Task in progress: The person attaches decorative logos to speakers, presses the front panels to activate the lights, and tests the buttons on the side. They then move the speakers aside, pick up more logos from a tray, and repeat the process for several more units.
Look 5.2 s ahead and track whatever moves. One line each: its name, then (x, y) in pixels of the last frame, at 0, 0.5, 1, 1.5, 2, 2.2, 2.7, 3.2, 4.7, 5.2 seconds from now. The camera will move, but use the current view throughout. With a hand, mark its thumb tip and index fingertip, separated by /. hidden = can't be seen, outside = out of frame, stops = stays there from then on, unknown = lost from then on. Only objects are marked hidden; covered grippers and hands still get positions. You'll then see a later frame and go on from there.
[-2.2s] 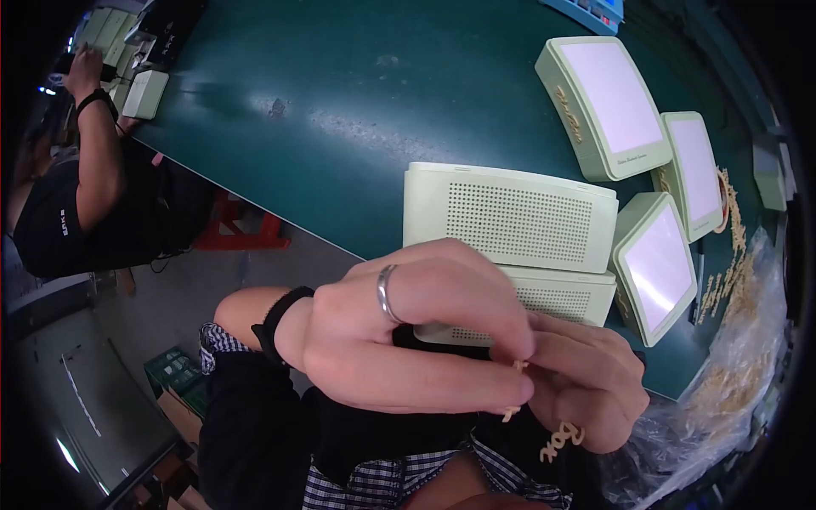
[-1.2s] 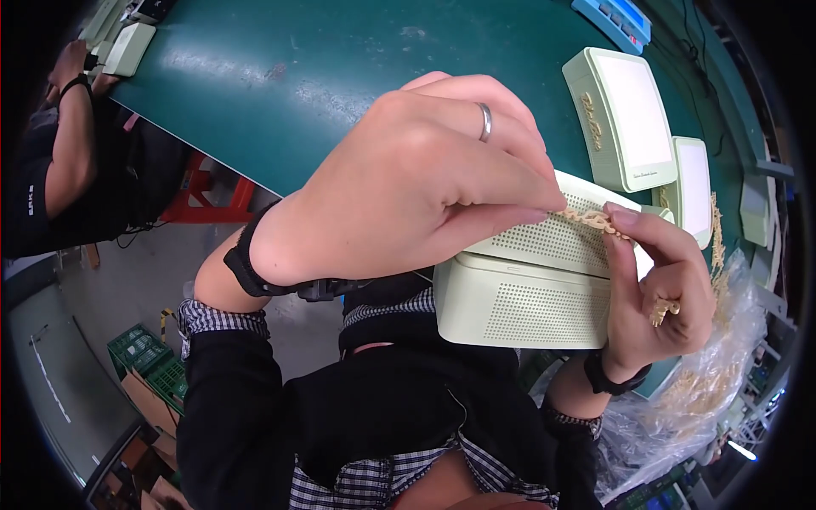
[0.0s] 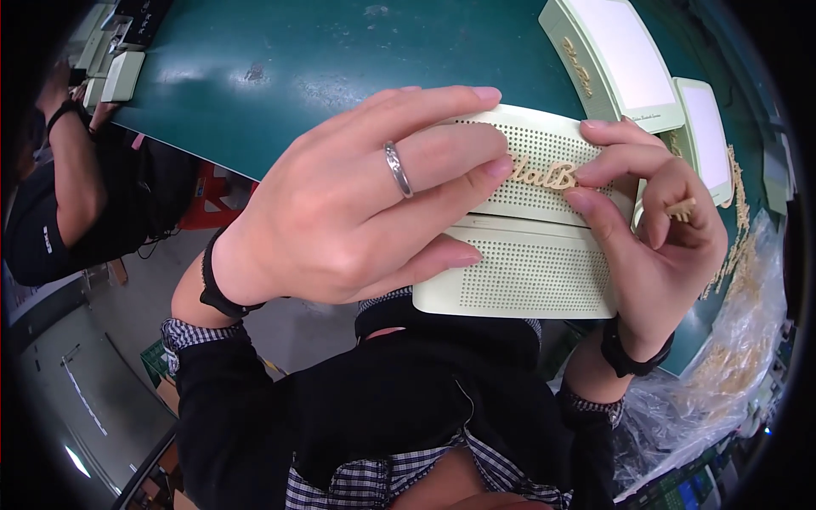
pale green speaker: (529, 166) (518, 161) (522, 173) (521, 166) (530, 153) (525, 145) (471, 114) (232, 69) (299, 54) (359, 43)
pale green speaker: (516, 270) (516, 270) (516, 270) (516, 270) (516, 270) (516, 270) (516, 270) (516, 270) (391, 132) (415, 131)
gold script logo: (542, 175) (554, 171) (549, 176) (532, 163) (551, 154) (546, 145) (475, 112) hidden (330, 44) (380, 43)
gold script logo: (681, 209) (671, 151) (642, 104) (615, 85) (645, 94) (636, 82) (632, 50) (332, 5) (389, 134) (403, 137)
left hand: (467, 250)/(480, 158) (474, 269)/(483, 164) (455, 244)/(496, 166) (448, 226)/(496, 168) (525, 158)/(501, 121) (528, 163)/(497, 119) (490, 105)/(459, 35) (281, 125)/(304, 2) (283, 147)/(264, 71) (381, 139)/outside
right hand: (576, 195)/(647, 238) (571, 174)/(639, 197) (573, 155)/(626, 157) (543, 146)/(580, 128) (565, 157)/(587, 119) (554, 168)/(569, 110) (557, 115)/(604, 58) (366, 58)/outside (435, 181)/(387, 116) (440, 164)/(421, 86)

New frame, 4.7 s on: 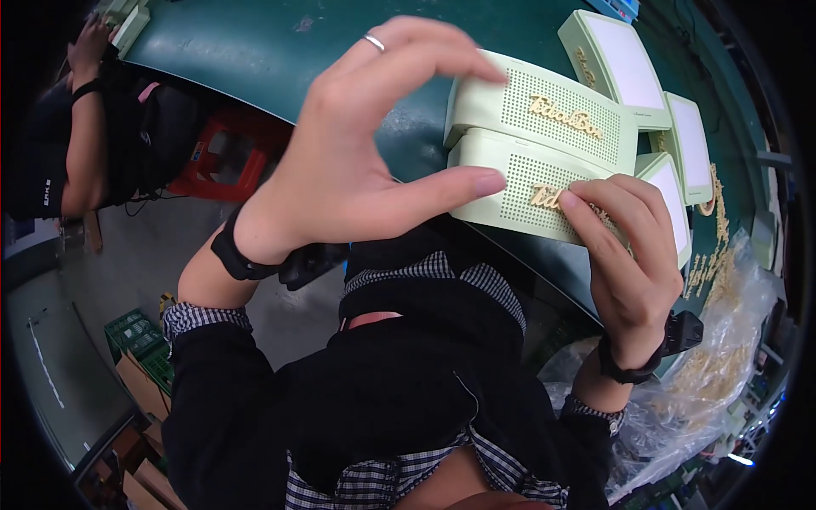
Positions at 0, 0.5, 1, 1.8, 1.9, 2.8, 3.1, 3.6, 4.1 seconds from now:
pale green speaker: (546, 112) (571, 120) (593, 144) (601, 155) (603, 146) (607, 153) (503, 57) (467, 66) (472, 64)
pale green speaker: (535, 189) (556, 195) (566, 209) (560, 213) (564, 207) (549, 240) (575, 202) (555, 174) (552, 172)
gold script logo: (566, 116) (578, 123) (597, 138) (596, 147) (598, 139) (603, 136) (481, 63) (455, 118) (458, 118)
gold script logo: (558, 200) (577, 211) (595, 224) (581, 225) (594, 222) (561, 257) (551, 249) hidden hidden
left hand: (463, 180)/(490, 102) (546, 200)/(523, 33) (599, 214)/(496, 52) (590, 225)/(545, 77) (589, 211)/(543, 68) (578, 174)/(585, 113) (462, 97)/(473, 25) (433, 102)/(471, 25) (427, 104)/(466, 24)
right hand: (579, 247)/(574, 192) (593, 237)/(606, 178) (616, 205)/(650, 140) (601, 217)/(645, 143) (606, 207)/(649, 136) (572, 264)/(630, 235) (547, 264)/(590, 254) (547, 234)/(605, 146) (550, 230)/(597, 137)

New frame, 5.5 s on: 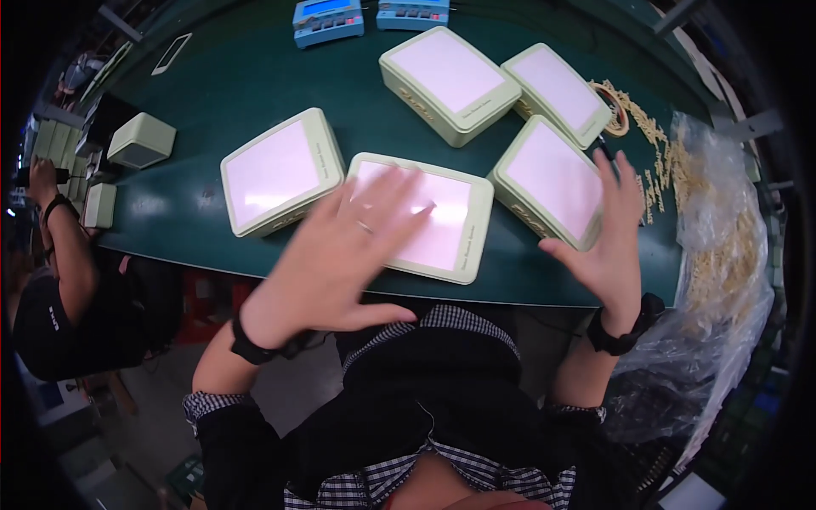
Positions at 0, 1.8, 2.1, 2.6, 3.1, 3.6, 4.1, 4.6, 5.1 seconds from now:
pale green speaker: (418, 217) (407, 183) stops
pale green speaker: (548, 181) (549, 224) (552, 222) (554, 222) (553, 220) (554, 219) (547, 220) (553, 239) (598, 258)
pale green speaker: (449, 84) (440, 81) (419, 89) (421, 94) (421, 89) (388, 69) stops
pale green speaker: (557, 93) (557, 93) (557, 93) (557, 93) (557, 93) (557, 93) (561, 113) (546, 122) (545, 121)
left hand: (410, 306)/(431, 207) (382, 74)/(462, 38) (383, 101)/(426, 42) (386, 101)/(424, 78) (385, 98)/(430, 76) (448, 78)/(495, 35) (521, 115)/(555, 80) (526, 93)/(586, 75) (511, 126)/(560, 117)
right hand: (539, 248)/(592, 159) (554, 270)/(596, 244) (551, 271)/(601, 252) (551, 270)/(606, 250) (551, 267)/(607, 249) (552, 263)/(602, 246) (560, 262)/(575, 224) (564, 288)/(578, 253) (601, 303)/(622, 272)

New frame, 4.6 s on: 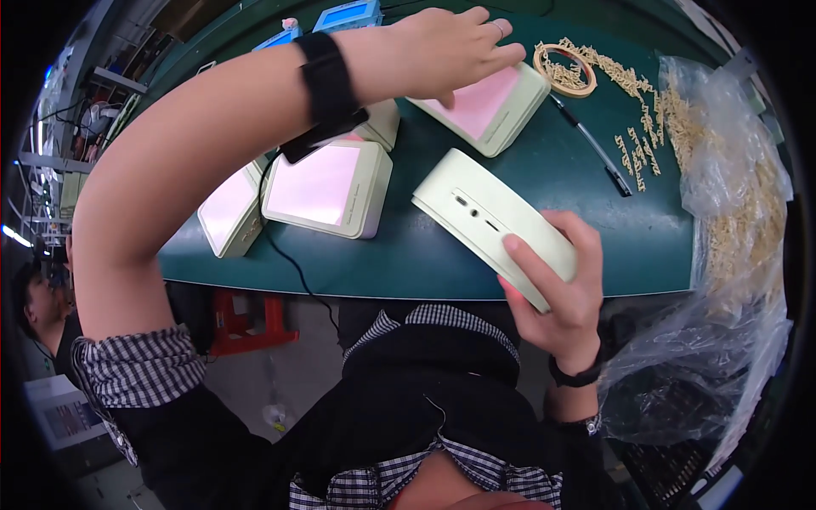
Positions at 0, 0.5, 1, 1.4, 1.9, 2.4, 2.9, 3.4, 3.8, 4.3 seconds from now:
pale green speaker: (495, 227) (560, 243) (558, 242) (561, 241) (562, 243) (561, 243) (560, 244) (472, 200) (446, 182) (445, 179)
pale green speaker: (482, 102) (460, 101) (454, 104) (455, 102) (454, 103) (454, 103) (456, 101) (453, 91) (442, 92) (434, 88)
left hand: (452, 78)/(504, 37) (421, 117)/(466, 93) (415, 138)/(466, 98) (420, 141)/(466, 89) (412, 146)/(478, 109) (414, 153)/(473, 110) (413, 146)/(460, 91) (421, 128)/(453, 89) (404, 107)/(452, 88) (416, 108)/(447, 92)
right hand: (516, 281)/(512, 240) (571, 295)/(585, 256) (571, 293)/(588, 256) (571, 291)/(591, 252) (573, 291)/(591, 253) (571, 290)/(592, 252) (571, 292)/(594, 255) (505, 244)/(515, 175) (498, 201)/(461, 119) (486, 205)/(455, 121)

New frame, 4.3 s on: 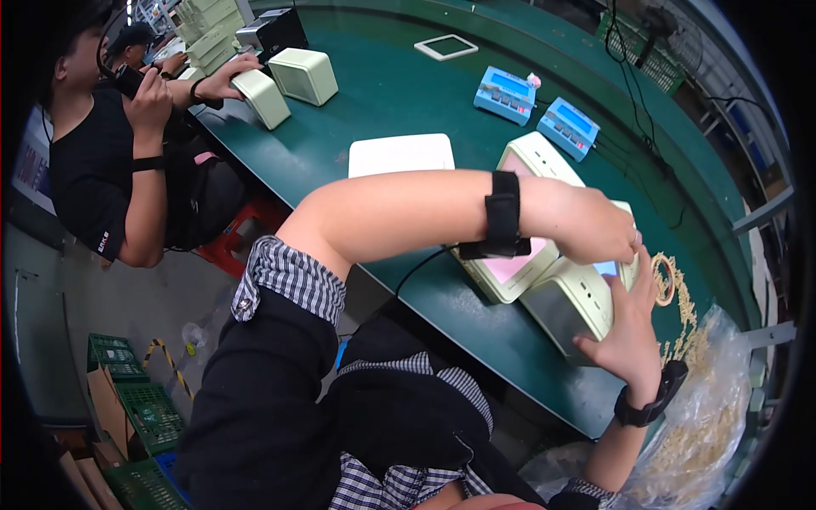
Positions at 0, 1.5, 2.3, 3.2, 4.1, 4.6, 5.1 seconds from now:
left hand: (598, 252)/(616, 255) (594, 268)/(618, 262) (594, 268)/(617, 263) (595, 268)/(606, 262) (598, 272)/(616, 266) (597, 271)/(614, 265) (592, 268)/(621, 263)

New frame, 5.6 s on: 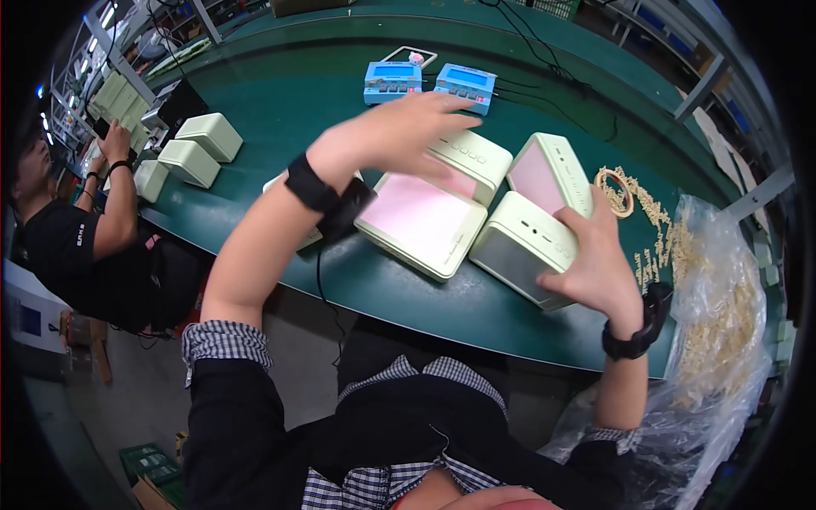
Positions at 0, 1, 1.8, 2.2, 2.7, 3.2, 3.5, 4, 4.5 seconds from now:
pale green speaker: (296, 210) (296, 210) (306, 181) (297, 195) (304, 200) (301, 202) (309, 198) (291, 206) (304, 199)
pale green speaker: (421, 223) (414, 221) (417, 233) (413, 229) (477, 251) (454, 267) (465, 268) (437, 273) (462, 265)
pale green speaker: (525, 249) (660, 123) (668, 143) (638, 136) stops
pale green speaker: (551, 176) (685, 110) (682, 129) (656, 137) stops
left hand: (457, 161)/(490, 122) (429, 298)/(448, 224) (303, 222)/(318, 174) (309, 241)/(306, 187) (309, 241)/(307, 187) (304, 237)/(298, 186) (311, 235)/(304, 188) (298, 237)/(292, 187) (309, 248)/(302, 182)
right hand: (549, 282)/(556, 218) (665, 130)/(681, 110) (669, 139)/(678, 125) (458, 256)/(465, 167) (477, 309)/(469, 270) (468, 310)/(486, 274) (478, 307)/(488, 275) (454, 311)/(465, 282) (476, 304)/(502, 276)

